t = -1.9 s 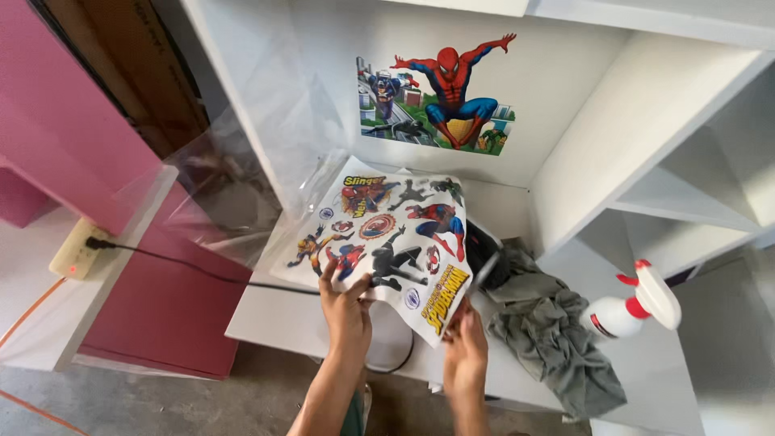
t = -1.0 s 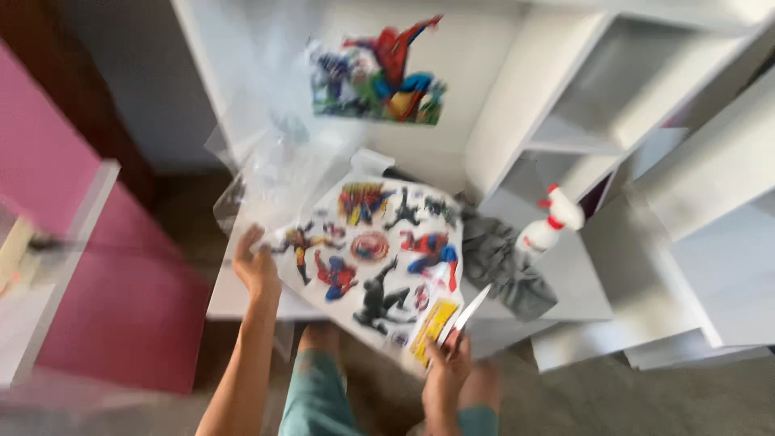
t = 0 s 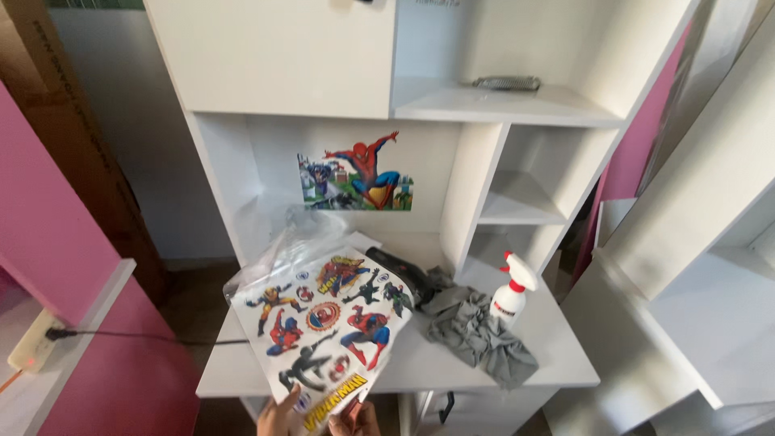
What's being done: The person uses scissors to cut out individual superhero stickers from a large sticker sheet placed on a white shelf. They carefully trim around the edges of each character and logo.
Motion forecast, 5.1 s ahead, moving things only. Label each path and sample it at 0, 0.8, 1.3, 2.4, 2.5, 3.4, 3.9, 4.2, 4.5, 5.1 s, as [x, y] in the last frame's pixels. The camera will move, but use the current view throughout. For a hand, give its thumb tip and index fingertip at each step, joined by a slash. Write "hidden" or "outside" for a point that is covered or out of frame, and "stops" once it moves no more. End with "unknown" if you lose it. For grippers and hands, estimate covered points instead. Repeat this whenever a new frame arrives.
Spider-Man sticker sheet: [322, 327] [305, 345] [284, 358] [288, 353] [287, 370] [318, 350] [315, 347] [318, 342] [310, 338] [309, 329]
orange-handled scissors: [357, 412] [423, 355] [402, 395] [401, 282] [390, 285] [413, 311] [406, 308] [416, 313] [410, 306] [448, 340]
clear plastic sleeve: [291, 260] [297, 319] [280, 326] [282, 328] [284, 341] [298, 310] [291, 303] [296, 297] [293, 295] [291, 283]
left hand: [298, 385]/[291, 393] [241, 407]/[241, 381] outside/[296, 419] [316, 422]/[303, 408] outside/[313, 432] unknown
right hand: [333, 409]/[343, 411] [396, 368]/[412, 365] [375, 397]/[392, 393] [388, 304]/[397, 296] [382, 300]/[392, 298] [408, 335]/[414, 326] [403, 328]/[413, 321] [407, 324]/[413, 322] [401, 322]/[407, 324] [453, 359]/[454, 342]

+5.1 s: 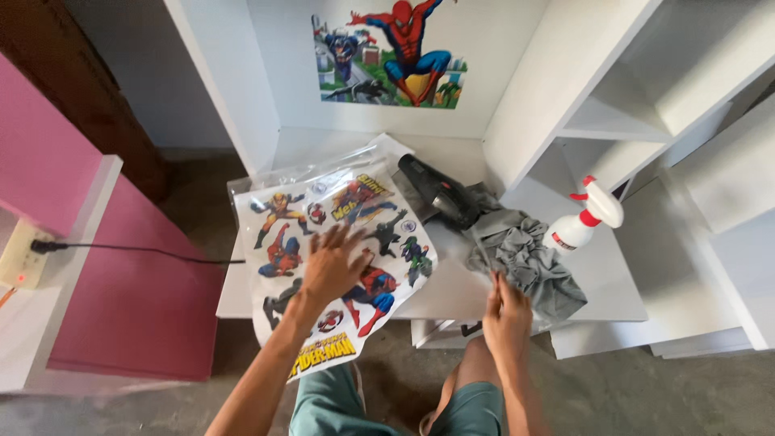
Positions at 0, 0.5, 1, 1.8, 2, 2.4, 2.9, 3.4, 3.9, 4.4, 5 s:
Spider-Man sticker sheet: [335, 252] [331, 256] [334, 259] [402, 285] [415, 253] [386, 253] [364, 252] [360, 259] [363, 276] [367, 264] [354, 268]
orange-handled scissors: [493, 274] [460, 259] [476, 272] stops
clear plastic sleeve: [321, 212] [319, 207] [321, 202] [322, 114] [353, 83] [369, 140] [369, 140] [369, 140] [350, 152] [346, 160] [346, 160]
left hand: [374, 257]/[369, 232] [361, 262]/[355, 234] [358, 241]/[357, 232] [278, 69]/[277, 46] [271, 20]/[274, 8] [362, 194]/[382, 156] [350, 217]/[349, 193] [358, 198]/[357, 184] [353, 175]/[350, 165] [369, 200]/[359, 201] [408, 340]/[418, 342]
right hand: [493, 291]/[495, 273] [455, 284]/[458, 268] [424, 246]/[430, 253] [509, 272]/[505, 273] [518, 251]/[519, 255] [482, 262]/[475, 258] [446, 291]/[450, 282] [426, 296]/[430, 308] [437, 320]/[438, 330] [435, 301]/[435, 291] [424, 325]/[418, 327]

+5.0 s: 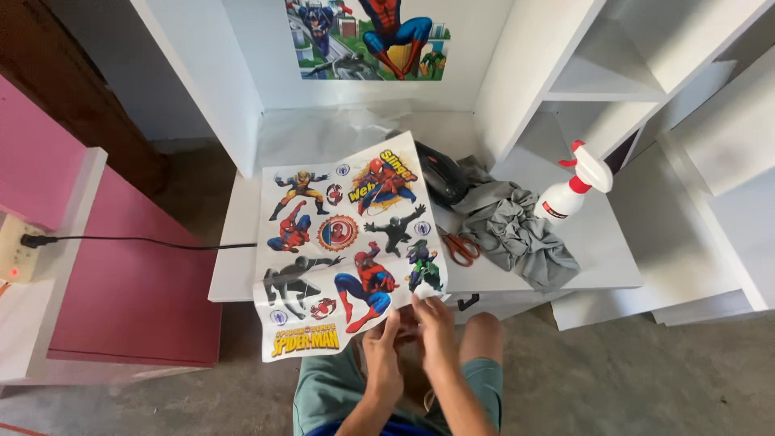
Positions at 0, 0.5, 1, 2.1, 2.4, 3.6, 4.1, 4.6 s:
Spider-Man sticker sheet: [341, 245] [339, 249] [337, 243] [326, 242] [323, 242] [319, 245] stops
orange-handled scissors: [455, 245] [451, 243] [450, 245] hidden hidden [403, 345] [381, 344] [373, 349]
left hand: [398, 313]/[409, 314] [405, 292]/[416, 295] [394, 284]/[408, 282] unknown
right hand: [414, 297]/[408, 300] [464, 259]/[459, 224] [456, 247]/[462, 249] unknown

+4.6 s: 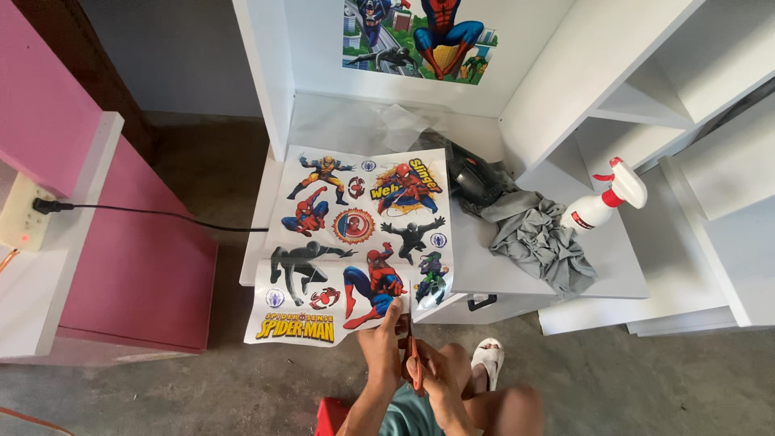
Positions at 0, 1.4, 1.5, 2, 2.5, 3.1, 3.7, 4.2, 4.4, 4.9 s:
Spider-Man sticker sheet: [352, 240] [356, 243] [355, 244] [355, 244] [354, 245] [354, 242] [370, 241] [371, 227] [372, 227] [373, 217]
orange-handled scissors: [412, 343] [413, 341] [414, 340] [412, 342] [409, 341] [411, 338] [444, 309] [432, 355] [421, 339] [478, 299]
clear plastic sleeve: [357, 126] [357, 126] [357, 126] [357, 126] [357, 126] [357, 126] [357, 126] [357, 126] [357, 126] [392, 130]
left hand: [397, 299]/[381, 292] [397, 307]/[394, 314] [396, 309]/[396, 323] [394, 299]/[384, 294] [395, 301]/[385, 300] [252, 314]/[249, 305] [302, 289]/[300, 277] [300, 220]/[307, 219] [310, 201]/[321, 207] [304, 192]/[323, 191]
right hand: [407, 359]/[415, 378] [413, 362]/[413, 370] [411, 365]/[419, 376] [412, 359]/[395, 349] [403, 359]/[391, 350] [410, 360]/[393, 344] [439, 330]/[425, 310] [444, 365]/[419, 366] [426, 321]/[415, 336] [475, 317]/[470, 330]

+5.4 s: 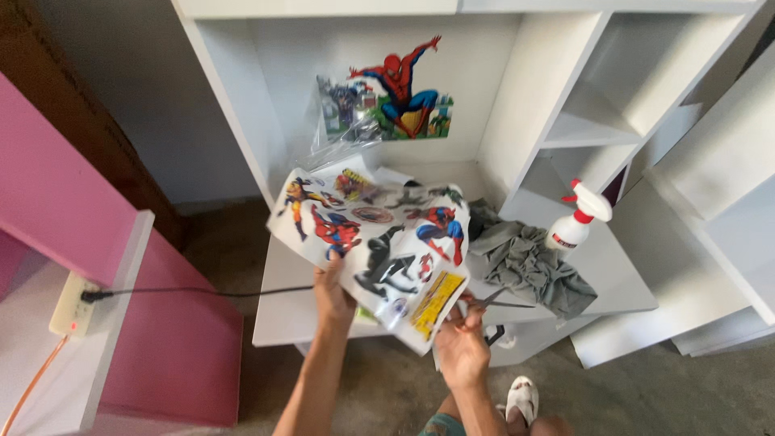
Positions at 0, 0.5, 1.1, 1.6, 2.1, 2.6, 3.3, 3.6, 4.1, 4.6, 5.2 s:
Spider-Man sticker sheet: [375, 236] [384, 249] [370, 239] [377, 234] [379, 234] [382, 235] [412, 234] [402, 268] [410, 252] [402, 253] [403, 272]
orange-handled scissors: [478, 303] [469, 316] [486, 296] [468, 280] [469, 270] hidden hidden hidden hidden hidden hidden
clear plastic sleeve: [339, 139] [322, 175] [322, 175] [322, 175] [322, 175] [322, 175] [323, 178] [320, 182] [324, 176] [326, 174] [321, 171]
left hand: [336, 252]/[335, 236] [350, 262]/[340, 251] [313, 252]/[328, 243] [326, 256]/[336, 248] [323, 252]/[336, 237] [330, 253]/[344, 240] [304, 220]/[306, 212] [304, 247]/[303, 240] [290, 224]/[293, 218] [291, 220]/[290, 210] [291, 191]/[285, 193]
right hand: [459, 328]/[463, 307] [451, 322]/[463, 296] [467, 298]/[489, 289] [460, 276]/[472, 274] [462, 271]/[472, 274] [487, 258]/[468, 264] [477, 283]/[485, 280] [462, 340]/[465, 334] [474, 312]/[476, 316] [461, 326]/[462, 323] [443, 349]/[444, 345]

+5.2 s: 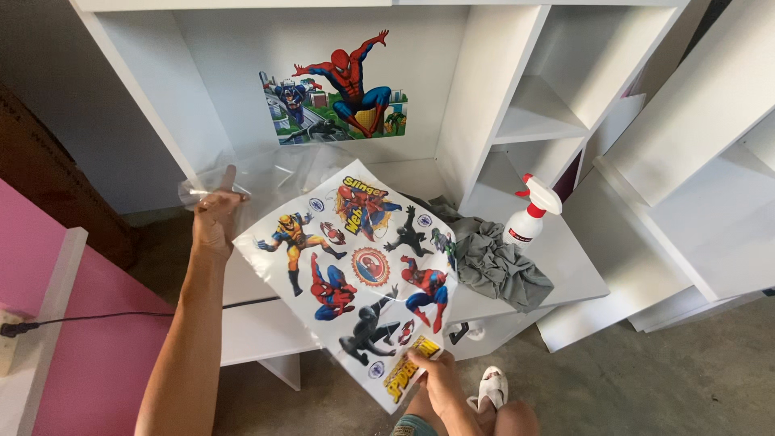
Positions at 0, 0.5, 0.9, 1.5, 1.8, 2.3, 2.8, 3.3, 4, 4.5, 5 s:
Spider-Man sticker sheet: [367, 276] [377, 241] [369, 247] [371, 241] [374, 242] [370, 240] [370, 244] [380, 247] [370, 277] [368, 289] [369, 283]
clear plastic sleeve: [260, 179] [262, 145] [270, 178] [272, 180] [271, 181] [268, 176] [267, 184] [264, 186] [277, 202] [285, 212] [272, 202]
left hand: [238, 200]/[231, 201] [241, 134]/[238, 134] [249, 214]/[258, 213] [246, 212]/[260, 208] [246, 202]/[254, 204] [243, 195]/[242, 191] [244, 204]/[248, 201] [232, 203]/[237, 200] [328, 218]/[329, 202] [329, 233]/[328, 216] [316, 228]/[315, 211]
right hand: [410, 352]/[411, 347] [417, 325]/[425, 310] [418, 308]/[430, 299] [434, 289]/[441, 281] [464, 261]/[465, 266] [445, 265]/[446, 265] [444, 254]/[450, 270] [454, 257]/[463, 278] [444, 298]/[441, 305] [461, 294]/[441, 284] [449, 282]/[454, 262]

